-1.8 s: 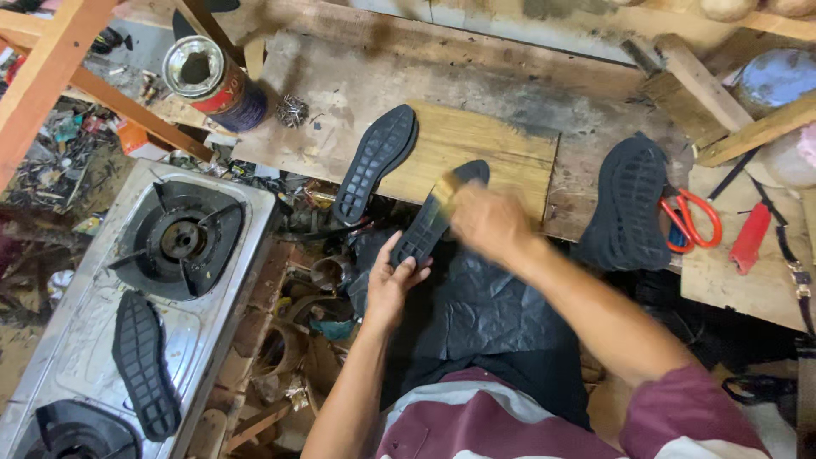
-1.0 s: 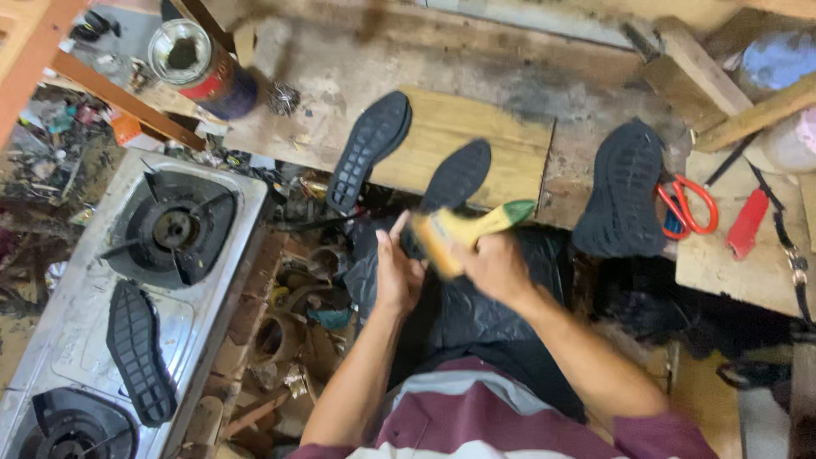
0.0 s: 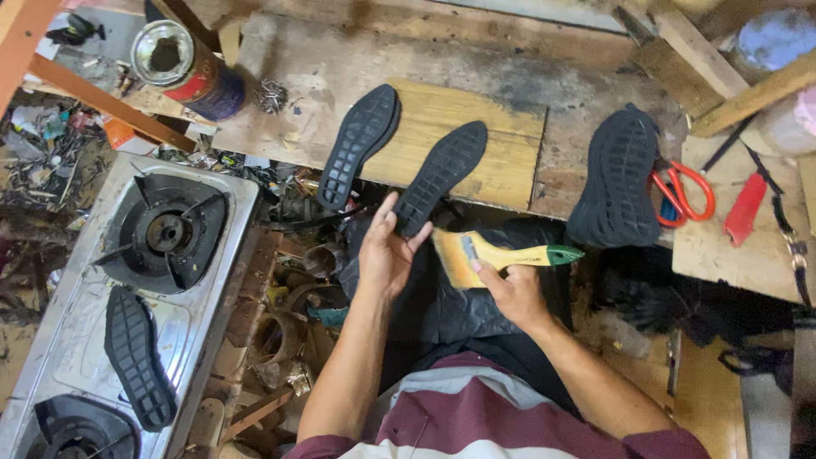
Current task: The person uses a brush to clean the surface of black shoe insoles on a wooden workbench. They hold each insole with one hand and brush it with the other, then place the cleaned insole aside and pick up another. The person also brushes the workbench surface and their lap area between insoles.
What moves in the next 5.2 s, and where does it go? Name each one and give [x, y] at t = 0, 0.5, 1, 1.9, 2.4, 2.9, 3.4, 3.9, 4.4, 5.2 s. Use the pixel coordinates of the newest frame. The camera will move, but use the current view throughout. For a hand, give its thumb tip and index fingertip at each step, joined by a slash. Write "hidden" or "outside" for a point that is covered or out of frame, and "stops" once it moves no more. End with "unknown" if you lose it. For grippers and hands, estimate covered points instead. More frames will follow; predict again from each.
yellow paintbrush with green tip: [495, 258] [485, 298] [506, 302] [486, 249] [440, 186] [465, 127] [442, 214] [477, 197] [455, 237] [466, 137]
black shoe insole: [441, 176] [514, 175] [634, 183] [629, 164] stops
black shoe insole: [357, 144] [357, 144] [357, 144] [358, 138] [436, 166] [424, 188] [440, 165] [448, 165] [454, 161] [436, 200]
left hand: [383, 210]/[395, 188] [501, 206]/[492, 154] [628, 227]/[620, 205] [355, 190]/[329, 168] [406, 227]/[405, 209] [402, 222]/[403, 200] [386, 206]/[412, 195] [391, 207]/[420, 195] [394, 203]/[425, 191] [409, 223]/[417, 207]
right hand: [475, 265]/[475, 254] [476, 305]/[477, 291] [475, 309]/[477, 315] [472, 258]/[474, 247] [435, 192]/[444, 186] [445, 146]/[455, 149] [427, 218]/[429, 202] [451, 217]/[456, 218] [440, 243]/[449, 229] [450, 153]/[464, 157]

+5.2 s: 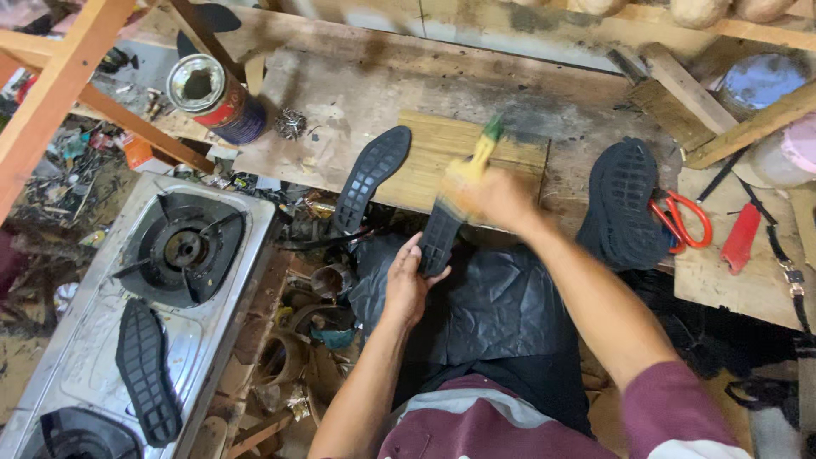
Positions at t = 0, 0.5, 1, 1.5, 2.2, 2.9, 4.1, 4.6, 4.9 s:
yellow paintbrush with green tip: [473, 170] [457, 244] [531, 237] [451, 218] [442, 221] [444, 217] [508, 107] [506, 257] [492, 308]
black shoe insole: [442, 227] [454, 202] [454, 199] [447, 195] [449, 195] [454, 188] [448, 198] [453, 206] [501, 227]
left hand: [417, 248]/[425, 233] [386, 235]/[428, 223] [439, 259]/[429, 225] [404, 250]/[403, 235] [400, 245]/[405, 230] [393, 238]/[409, 224] [420, 264]/[428, 244] [414, 258]/[420, 241] [486, 261]/[478, 206]
right hand: [458, 184]/[470, 188] [441, 260]/[439, 241] [506, 244]/[507, 249] [444, 234]/[460, 232] [431, 238]/[442, 232] [434, 233]/[449, 231] [484, 123]/[495, 125] [494, 266]/[495, 253] [484, 318]/[484, 306]

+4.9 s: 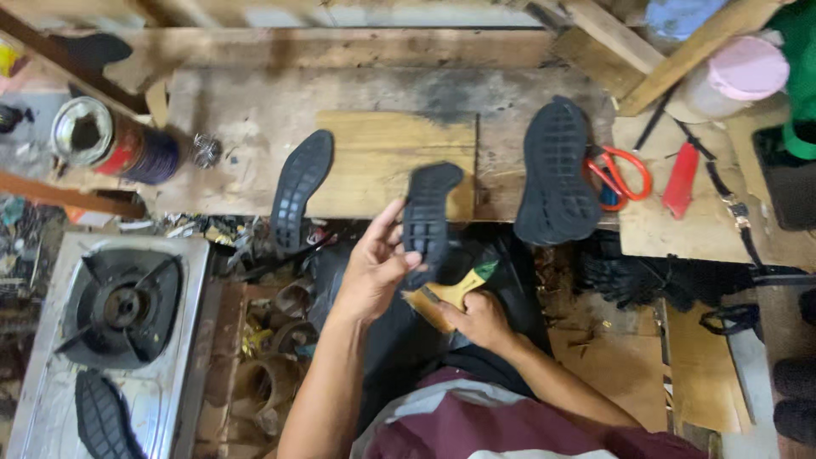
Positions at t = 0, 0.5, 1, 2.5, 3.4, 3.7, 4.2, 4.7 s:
yellow paintbrush with green tip: [450, 295] [464, 304] [417, 292] [397, 170] [411, 225] [407, 250] [438, 206] [399, 272]
black shoe insole: [428, 219] [563, 166] [572, 160] [559, 149] stops
black shoe insole: [300, 189] [300, 189] [300, 189] [378, 221] [390, 193] [394, 185] [392, 188] [396, 195]
left hand: [416, 259]/[402, 202] [574, 213]/[553, 172] [595, 220]/[573, 178] [360, 260]/[356, 236] [340, 241]/[361, 223] [337, 233]/[370, 214] [333, 236]/[367, 216] [325, 237]/[363, 214]
right hand: [443, 307]/[443, 294] [440, 316]/[462, 324] [441, 310]/[443, 303] [390, 192]/[397, 178] [395, 247]/[404, 236] [393, 258]/[400, 246] [410, 236]/[425, 241] [388, 278]/[386, 260]

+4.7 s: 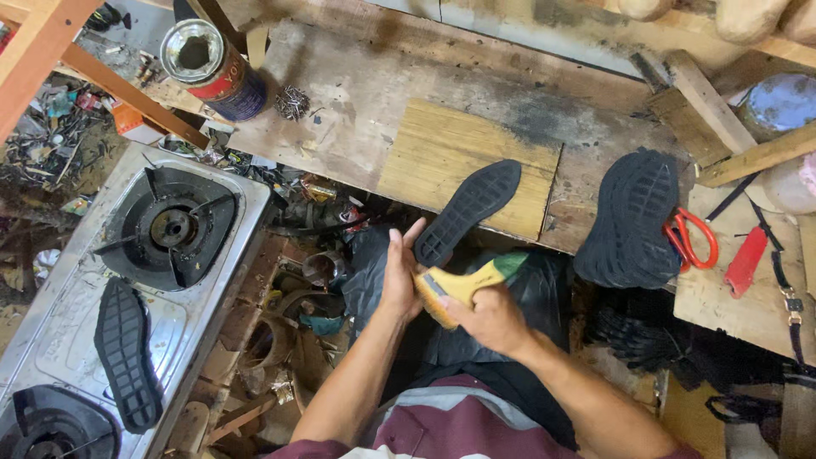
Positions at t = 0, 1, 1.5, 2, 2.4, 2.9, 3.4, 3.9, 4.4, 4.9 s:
yellow paintbrush with green tip: [462, 286] [541, 148] [529, 149] [562, 217] [463, 218] [453, 229] [458, 240] [532, 124] [508, 271] [500, 314]
black shoe insole: [468, 210] [470, 209] [469, 211] [469, 209] [457, 200] [460, 197] [474, 198] [464, 206] [460, 204] [670, 228]
left hand: [393, 231]/[429, 219] [423, 246]/[429, 227] [421, 247]/[427, 228] [434, 272]/[436, 241] [412, 250]/[409, 229] [416, 251]/[413, 229] [400, 233]/[431, 217] [421, 240]/[423, 221] [433, 236]/[426, 213] [656, 249]/[692, 217]
right hand: [450, 288]/[450, 270] [509, 164]/[518, 167] [506, 168]/[508, 173] [535, 224]/[536, 227] [462, 223]/[469, 220] [443, 245]/[454, 237] [449, 258]/[464, 250] [505, 138]/[521, 153] [492, 283]/[493, 271] [480, 323]/[490, 328]

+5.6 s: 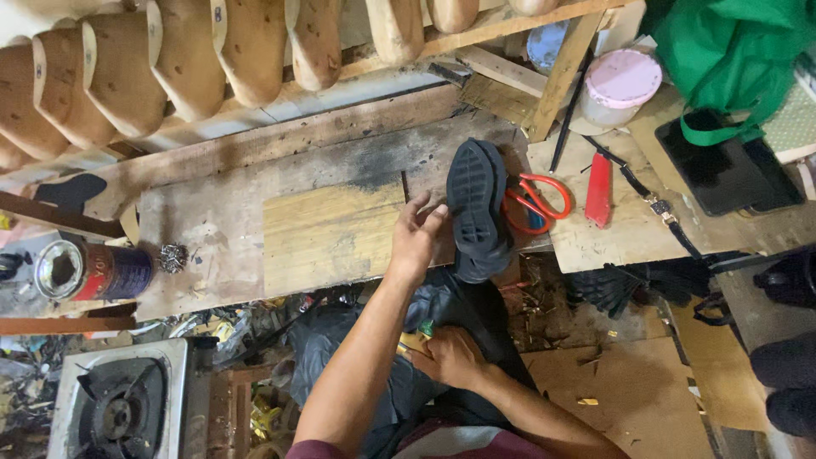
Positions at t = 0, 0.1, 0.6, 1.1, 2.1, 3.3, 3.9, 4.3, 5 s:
yellow paintbrush with green tip: [416, 342] [414, 341] [414, 341] [417, 347] [399, 211] [310, 126] [373, 102] [414, 95] [402, 103]
stack of black shoe insoles: [479, 213] [478, 212] [488, 213] [476, 230] [386, 377] [378, 345] [379, 347] [383, 345] [387, 341]
left hand: [442, 206]/[432, 191] [448, 206]/[457, 208] [489, 201]/[478, 206] [480, 224]/[446, 178] [397, 396]/[420, 345] [372, 374]/[373, 328] [369, 370]/[369, 324] [371, 374]/[374, 327] [374, 370]/[376, 325]
right hand: [408, 355]/[425, 355] [409, 354]/[422, 349] [409, 354]/[420, 351] [412, 360]/[421, 353] [397, 228]/[399, 217] [313, 133]/[322, 130] [375, 118]/[379, 104] [411, 115]/[424, 105] [403, 110]/[414, 100]

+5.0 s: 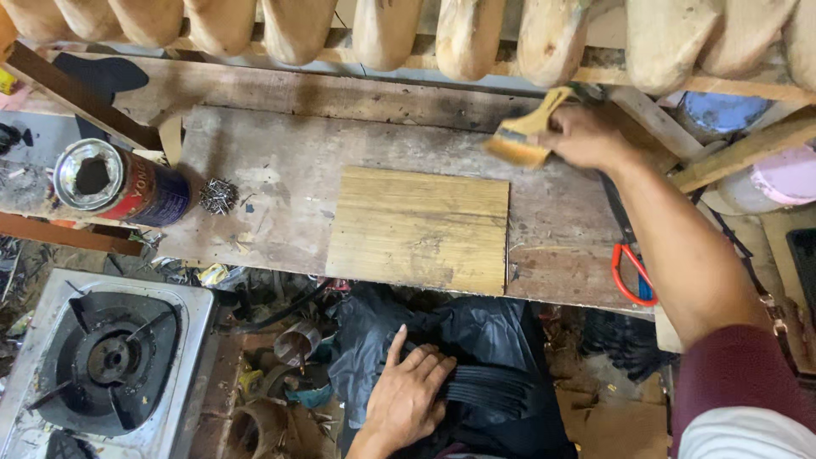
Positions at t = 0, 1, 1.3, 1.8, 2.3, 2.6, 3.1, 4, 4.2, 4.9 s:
yellow paintbrush with green tip: [532, 126] [468, 112] [454, 102] [428, 85] [562, 115] [569, 117] [589, 61] [539, 175] stops
right hand: [536, 136]/[542, 126] [489, 92]/[507, 101] [481, 101]/[481, 102] [420, 77]/[434, 58] [566, 115]/[574, 98] [581, 116]/[596, 104] [564, 91]/[575, 70] [556, 163]/[552, 165] [616, 160]/[623, 151] [700, 103]/[707, 94]

